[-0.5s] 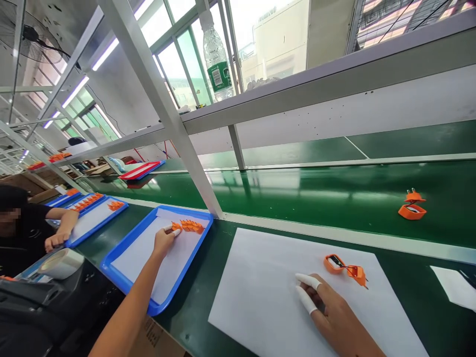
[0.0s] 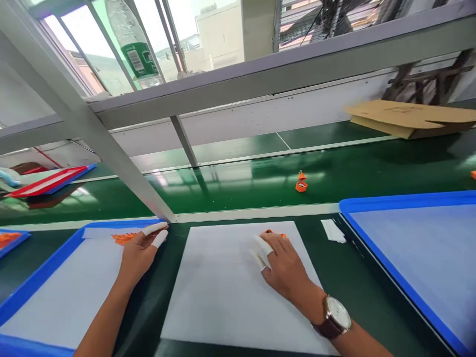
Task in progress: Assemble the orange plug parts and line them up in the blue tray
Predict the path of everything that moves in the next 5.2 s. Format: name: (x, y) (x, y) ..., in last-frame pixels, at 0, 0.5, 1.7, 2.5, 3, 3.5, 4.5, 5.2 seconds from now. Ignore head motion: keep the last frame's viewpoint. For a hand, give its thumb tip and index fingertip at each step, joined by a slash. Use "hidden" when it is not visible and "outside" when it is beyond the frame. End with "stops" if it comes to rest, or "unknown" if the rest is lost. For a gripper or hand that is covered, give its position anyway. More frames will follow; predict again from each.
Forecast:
orange plug: (277, 236) (255, 252) (246, 253) (251, 259) (247, 260) (248, 256) (240, 247) (90, 248)
left hand: (165, 234)/(163, 224) (260, 256)/(264, 243) (243, 262)/(245, 244) (247, 263)/(249, 253) (245, 265)/(249, 248) (243, 263)/(248, 249) (241, 248)/(244, 243) (102, 245)/(93, 244)
right hand: (263, 254)/(258, 252) (261, 262)/(250, 238) (253, 256)/(249, 249) (254, 261)/(248, 254) (251, 257)/(248, 254) (254, 261)/(248, 252) (260, 239)/(253, 248) (250, 263)/(246, 263)

